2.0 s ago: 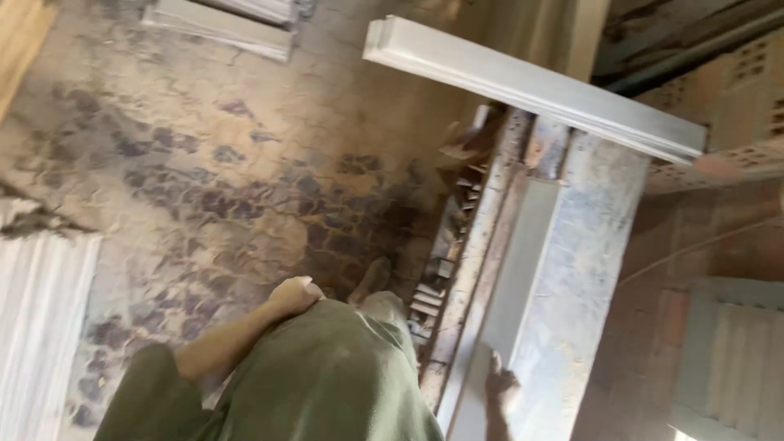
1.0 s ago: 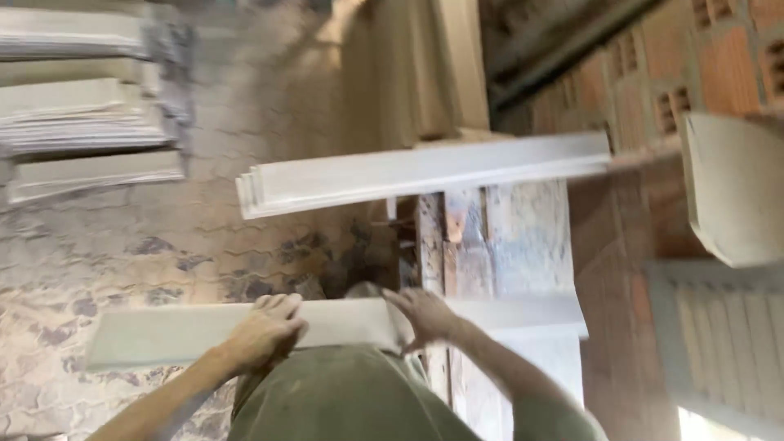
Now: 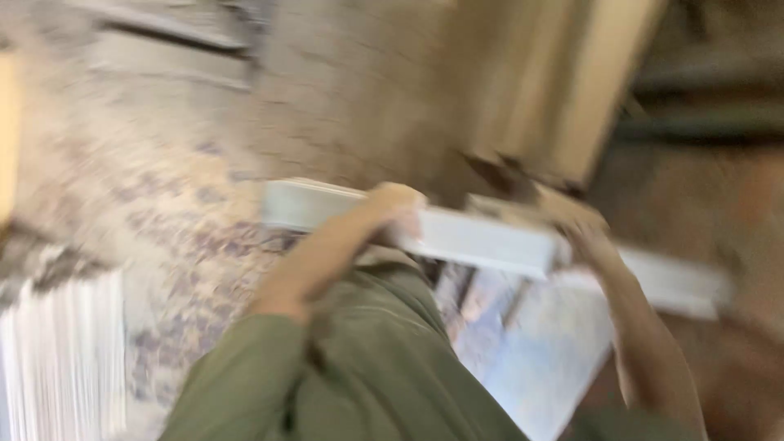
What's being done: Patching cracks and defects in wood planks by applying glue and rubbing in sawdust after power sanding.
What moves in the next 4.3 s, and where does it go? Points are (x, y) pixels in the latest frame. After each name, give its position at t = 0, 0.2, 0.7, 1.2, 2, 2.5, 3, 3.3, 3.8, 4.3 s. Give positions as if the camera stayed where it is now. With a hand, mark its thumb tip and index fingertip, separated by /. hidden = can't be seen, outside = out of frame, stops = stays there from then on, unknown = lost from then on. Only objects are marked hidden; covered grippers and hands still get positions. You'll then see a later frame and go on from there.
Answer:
bundle of pale sanded planks: (484, 243) (467, 255) (365, 231) (210, 294) (21, 387) outside outside outside outside outside
left hand: (417, 236)/(411, 222) (415, 248)/(413, 242) (360, 242)/(356, 234) (156, 343)/(149, 302) outside/(29, 423) outside outside outside outside outside
right hand: (551, 246)/(544, 203) (476, 142)/(446, 116) (469, 161)/(437, 141) (363, 217)/(342, 196) (24, 299)/(16, 256) outside outside outside outside outside

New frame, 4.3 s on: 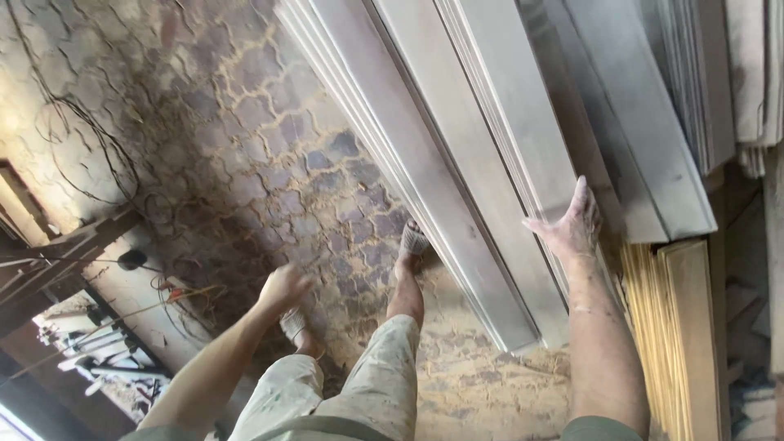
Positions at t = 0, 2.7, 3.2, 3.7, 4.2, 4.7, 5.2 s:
left hand: (317, 282)/(303, 281) outside outside unknown

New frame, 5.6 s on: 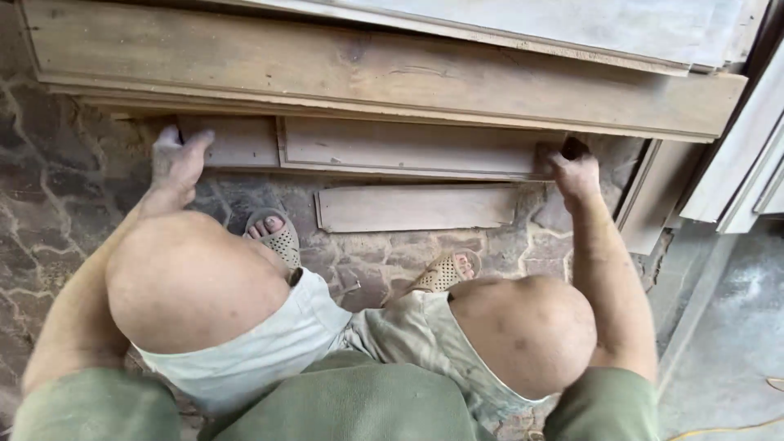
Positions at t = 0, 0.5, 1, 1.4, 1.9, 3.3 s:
short grooved wood plank: (419, 147) (420, 163) (428, 178) stops
medium pale wood plank: (251, 143) (307, 187) (302, 224) stops
bundle of long brown planks: (386, 74) (386, 74) (386, 74) (383, 84) (374, 96) (361, 126)
left hand: (205, 132)/(189, 136) (212, 154)/(201, 171) (32, 73)/(42, 96) (85, 47)/(83, 68) (72, 55)/(73, 67) (209, 104)/(234, 134)
right hand: (547, 154)/(552, 154) (534, 187)/(550, 186) (666, 144)/(652, 150) (695, 114)/(661, 100) (689, 127)/(657, 118) (495, 153)/(533, 113)

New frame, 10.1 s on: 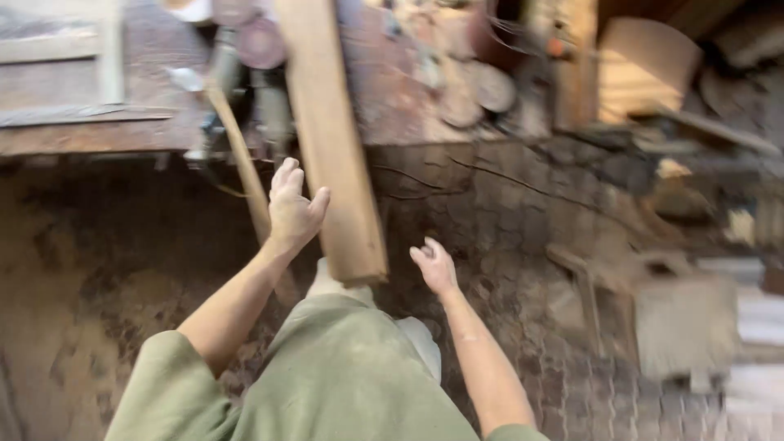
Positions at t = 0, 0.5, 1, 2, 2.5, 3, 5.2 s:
bundle of long golden planks: hidden (727, 366) (727, 366) (727, 366) (726, 351) outside outside
left hand: (325, 191)/(302, 171) (406, 327)/(418, 326) (560, 353)/(542, 333) unknown
right hand: (411, 249)/(426, 240) outside outside (691, 383)/(680, 385) (691, 339)/(678, 340) (768, 392)/(760, 389) unknown

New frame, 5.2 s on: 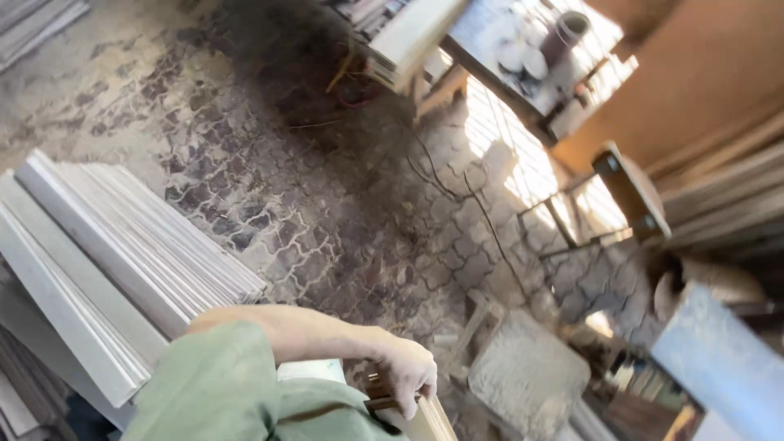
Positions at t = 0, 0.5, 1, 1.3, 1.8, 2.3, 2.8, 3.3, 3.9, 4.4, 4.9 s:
bundle of long golden planks: (423, 423) (324, 239) (363, 161) (348, 75) outside outside outside outside outside outside outside
left hand: (404, 414)/(409, 408) (312, 213)/(330, 210) (252, 69)/(247, 64) outside outside outside outside outside outside outside outside

